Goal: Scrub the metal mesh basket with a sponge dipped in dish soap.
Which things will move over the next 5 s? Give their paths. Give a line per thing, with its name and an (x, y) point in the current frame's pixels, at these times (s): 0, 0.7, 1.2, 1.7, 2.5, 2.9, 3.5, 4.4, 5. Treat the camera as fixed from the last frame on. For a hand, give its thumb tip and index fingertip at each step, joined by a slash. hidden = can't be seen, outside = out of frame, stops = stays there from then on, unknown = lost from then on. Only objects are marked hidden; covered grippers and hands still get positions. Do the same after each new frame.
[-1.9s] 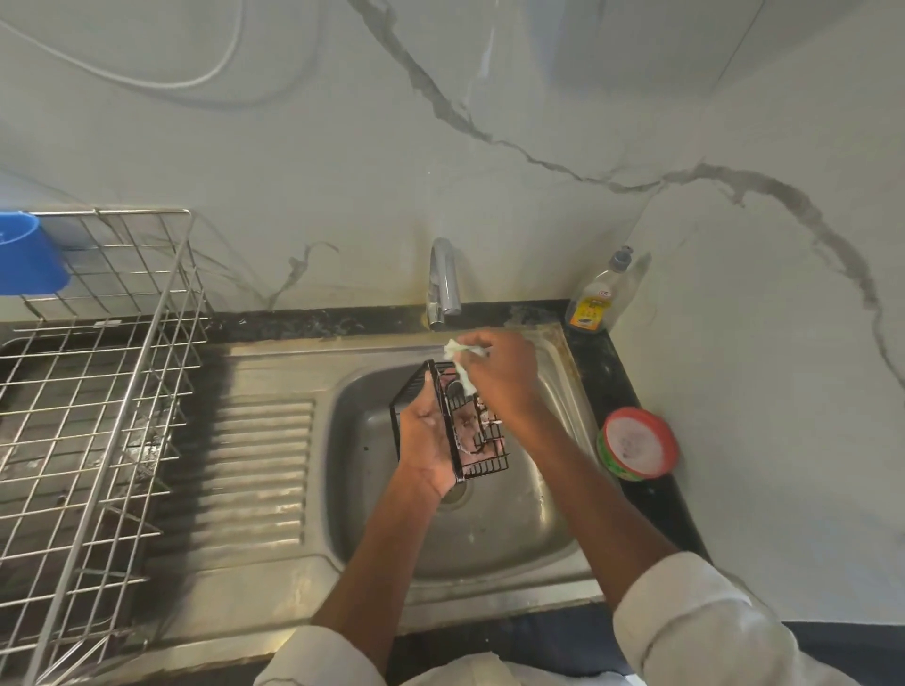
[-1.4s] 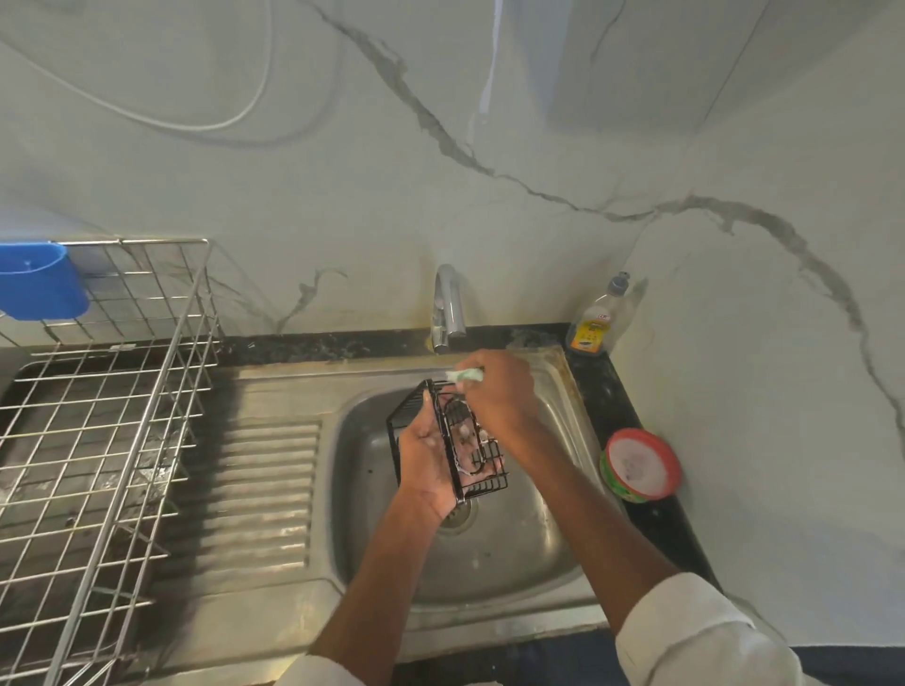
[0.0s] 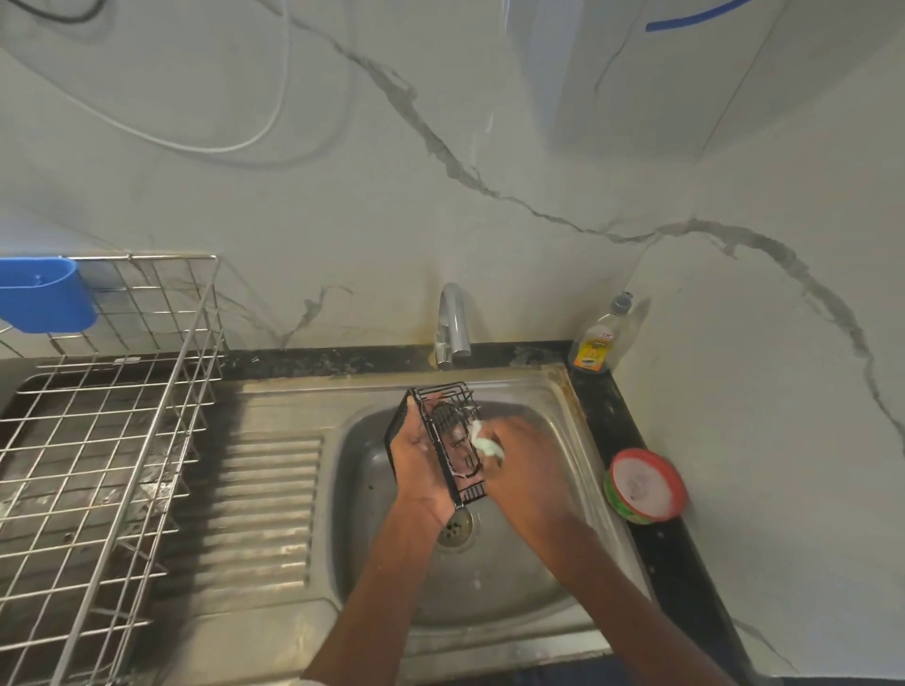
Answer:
black wire mesh basket: (440, 443) (457, 457) (454, 456) (462, 459) (444, 448) (423, 439) (419, 458) (435, 455) (423, 445)
soapy pale green sponge: (485, 443) (487, 395) (456, 418) (477, 401) (450, 405) (464, 464) (455, 477) (449, 379) (452, 444)
left hand: (418, 396)/(467, 404) (449, 411)/(493, 425) (459, 414)/(485, 424) (460, 421)/(495, 437) (433, 413)/(465, 413) (387, 397)/(443, 407) (374, 415)/(431, 413) (418, 412)/(465, 418) (381, 406)/(441, 409)
right hand: (491, 460)/(478, 445) (485, 398)/(480, 383) (462, 415)/(453, 400) (490, 409)/(480, 387) (446, 406)/(441, 394) (468, 475)/(458, 455) (453, 486)/(441, 470) (445, 388)/(440, 370) (473, 460)/(453, 443)

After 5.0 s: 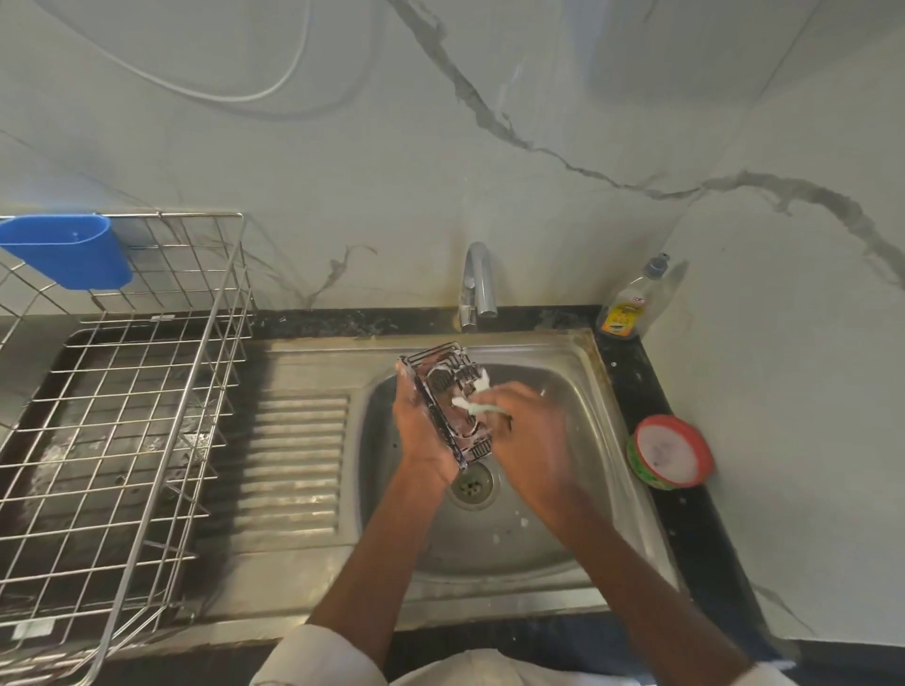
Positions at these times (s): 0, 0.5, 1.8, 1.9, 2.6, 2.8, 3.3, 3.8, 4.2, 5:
black wire mesh basket: (447, 406) (457, 416) (461, 420) (459, 423) (472, 431) (468, 433) (473, 430) (477, 432) (474, 433) (490, 446)
soapy pale green sponge: (477, 405) (482, 371) (492, 440) (516, 447) (528, 416) (493, 411) (516, 419) (537, 456) (516, 408) (506, 399)
left hand: (407, 366)/(466, 371) (408, 374)/(473, 377) (379, 415)/(413, 397) (376, 419)/(412, 401) (397, 424)/(434, 405) (397, 426)/(430, 407) (404, 419)/(437, 401) (399, 416)/(434, 404) (404, 416)/(439, 395) (417, 416)/(455, 398)
right hand: (497, 421)/(478, 404) (483, 375)/(477, 358) (493, 449)/(492, 432) (511, 453)/(512, 437) (511, 421)/(513, 406) (499, 421)/(496, 401) (509, 425)/(506, 403) (545, 458)/(537, 437) (520, 434)/(510, 416) (506, 420)/(495, 402)

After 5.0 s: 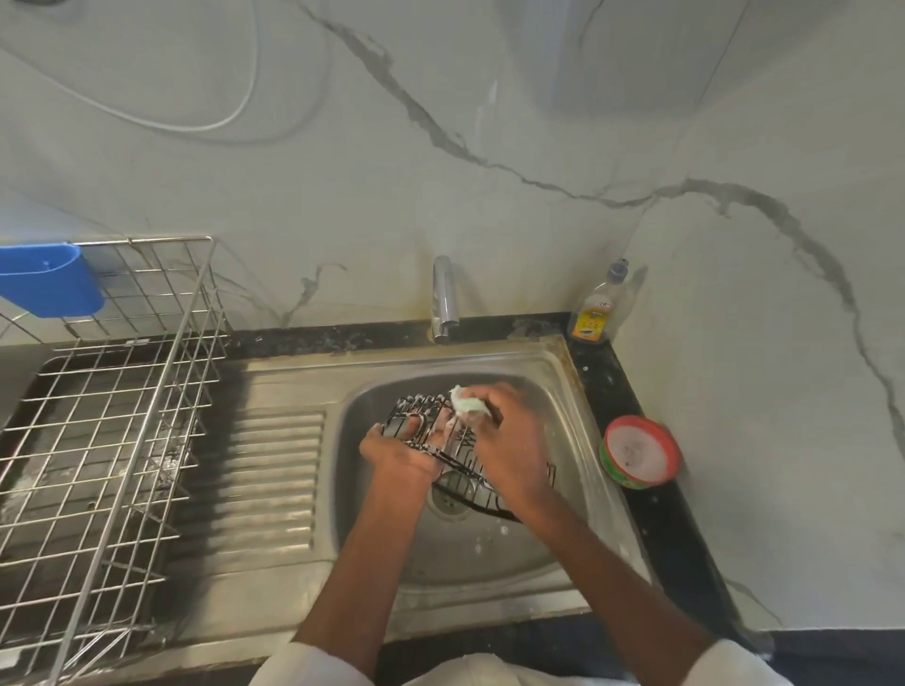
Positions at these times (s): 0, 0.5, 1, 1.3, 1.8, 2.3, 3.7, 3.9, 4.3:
black wire mesh basket: (460, 453) (456, 436) (461, 441) (457, 440) (454, 428) (448, 433) (472, 444) (466, 443) (465, 434)
soapy pale green sponge: (468, 405) (457, 441) (525, 428) (508, 419) (499, 415) (489, 428) (478, 355) (460, 370) (446, 435)
left hand: (386, 427)/(423, 408) (366, 433)/(401, 412) (372, 420)/(416, 400) (378, 401)/(406, 390) (454, 417)/(467, 414) (434, 405)/(453, 395) (452, 409)/(488, 433) (446, 407)/(481, 433) (445, 422)/(471, 435)
right hand: (469, 426)/(457, 408) (473, 469)/(451, 447) (519, 431)/(513, 420) (499, 422)/(494, 415) (480, 418)/(480, 413) (502, 455)/(468, 430) (484, 349)/(477, 331) (468, 368)/(456, 351) (460, 437)/(439, 422)

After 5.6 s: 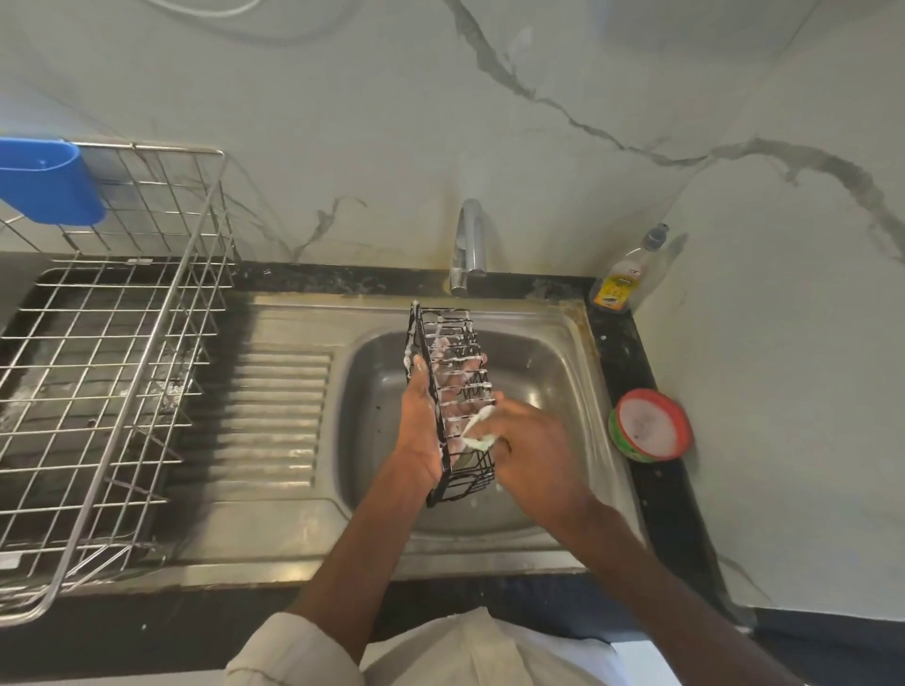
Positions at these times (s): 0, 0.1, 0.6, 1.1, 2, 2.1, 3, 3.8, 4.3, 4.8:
black wire mesh basket: (452, 402) (464, 410) (471, 411) (499, 406) (448, 392) (446, 388) (449, 380) (450, 386) (437, 389) (421, 379)
soapy pale green sponge: (481, 429) (486, 409) (484, 451) (493, 372) (461, 346) (438, 338) (444, 318) (464, 329) (437, 384) (469, 407)
left hand: (420, 360)/(474, 374) (434, 368)/(482, 386) (457, 380)/(494, 393) (483, 363)/(521, 386) (436, 344)/(470, 369) (430, 343)/(467, 368) (412, 332)/(455, 350) (420, 337)/(463, 366) (415, 346)/(455, 358) (407, 332)/(453, 350)
right hand: (502, 437)/(470, 422) (497, 406)/(474, 390) (494, 448)/(468, 430) (504, 359)/(494, 352) (461, 346)/(460, 336) (445, 339)/(445, 325) (448, 330)/(436, 312) (478, 327)/(461, 306) (455, 379)/(429, 370) (482, 403)/(470, 384)

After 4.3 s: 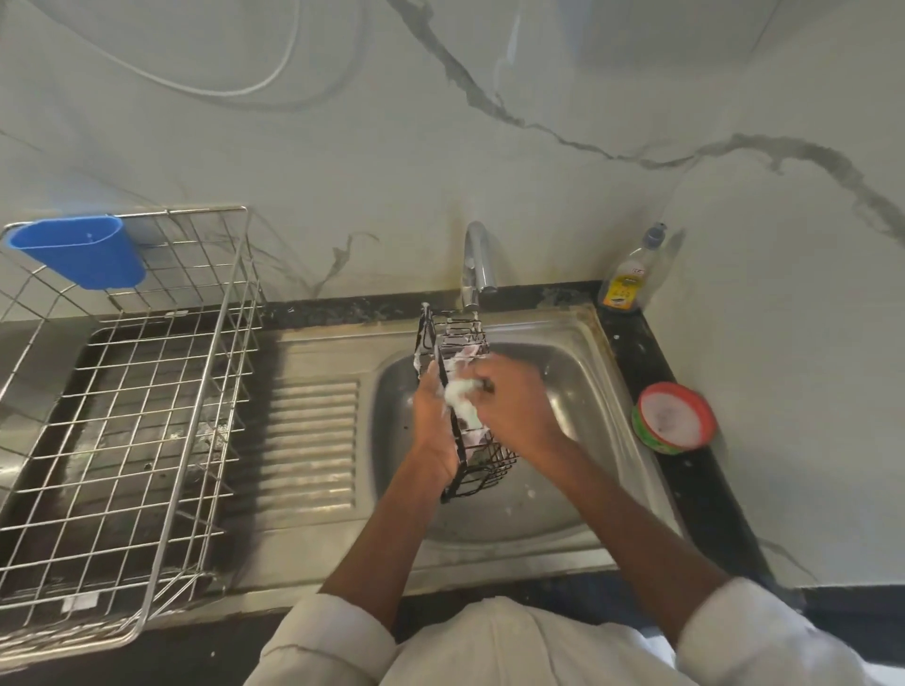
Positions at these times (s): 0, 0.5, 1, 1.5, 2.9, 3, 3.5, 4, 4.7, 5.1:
black wire mesh basket: (462, 402) (446, 394) (470, 397) (464, 407) (478, 411) (488, 413) (480, 411) (478, 412) stops
soapy pale green sponge: (462, 396) (495, 415) (521, 372) (488, 400) (502, 371) (490, 348) (511, 379) (504, 387) (468, 377) (492, 369)
left hand: (437, 363)/(476, 371) (429, 351)/(473, 363) (485, 367)/(502, 375) (461, 366)/(496, 375) (411, 344)/(483, 364) (411, 350)/(489, 362) (423, 349)/(487, 366) (403, 357)/(483, 365) (448, 357)/(504, 380) (454, 358)/(511, 376)
right hand: (479, 390)/(454, 384) (507, 410)/(493, 394) (532, 372)/(533, 359) (495, 404)/(479, 385) (505, 357)/(506, 340) (498, 339)/(494, 324) (511, 379)/(499, 353) (527, 389)/(500, 364) (498, 374)/(481, 351) (493, 382)/(483, 362)

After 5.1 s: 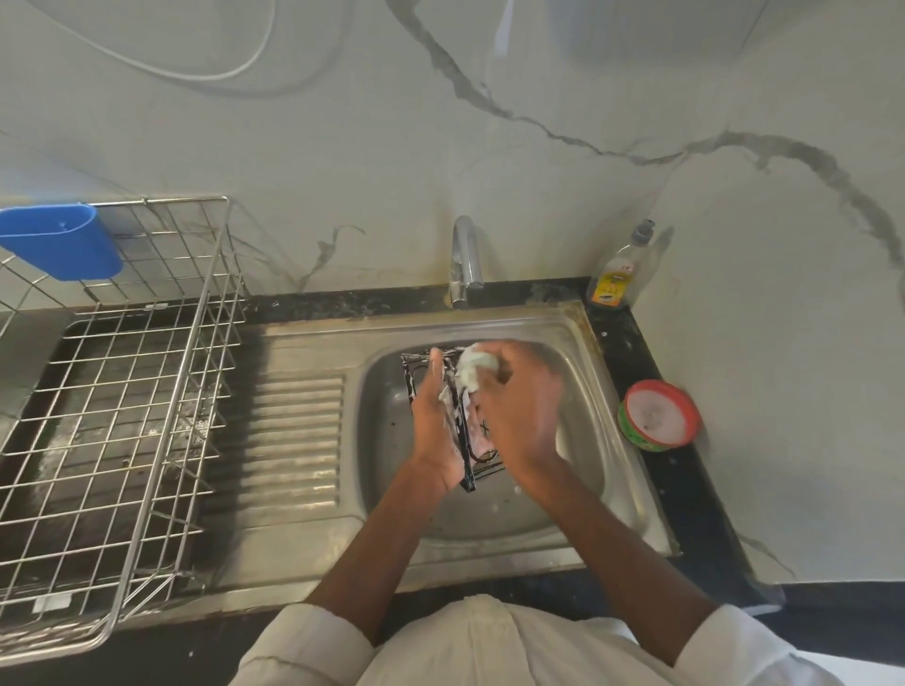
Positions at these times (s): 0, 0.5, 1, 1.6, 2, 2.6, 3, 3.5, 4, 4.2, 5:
black wire mesh basket: (460, 414) (455, 412) (446, 408) (435, 383) (451, 352) (469, 366) (464, 368) (451, 368) (468, 387) (474, 390) (467, 387)
soapy pale green sponge: (477, 366) (459, 401) (453, 385) (439, 380) (458, 324) (477, 311) (502, 344) (480, 354) (474, 325) stops
left hand: (439, 355)/(496, 374) (451, 362)/(486, 387) (438, 342)/(485, 365) (424, 320)/(470, 351) (436, 286)/(494, 305) (439, 293)/(489, 314) (426, 298)/(464, 314) (421, 299)/(469, 322) (458, 315)/(503, 333) (462, 318)/(511, 333) (446, 319)/(498, 338)
right hand: (478, 380)/(468, 359) (479, 411)/(456, 392) (477, 404)/(450, 386) (450, 377)/(436, 350) (472, 317)/(464, 291) (496, 311)/(478, 289) (510, 337)/(489, 320) (492, 351)/(476, 334) (504, 324)/(481, 306) (499, 326)/(475, 311) (496, 323)/(477, 307)

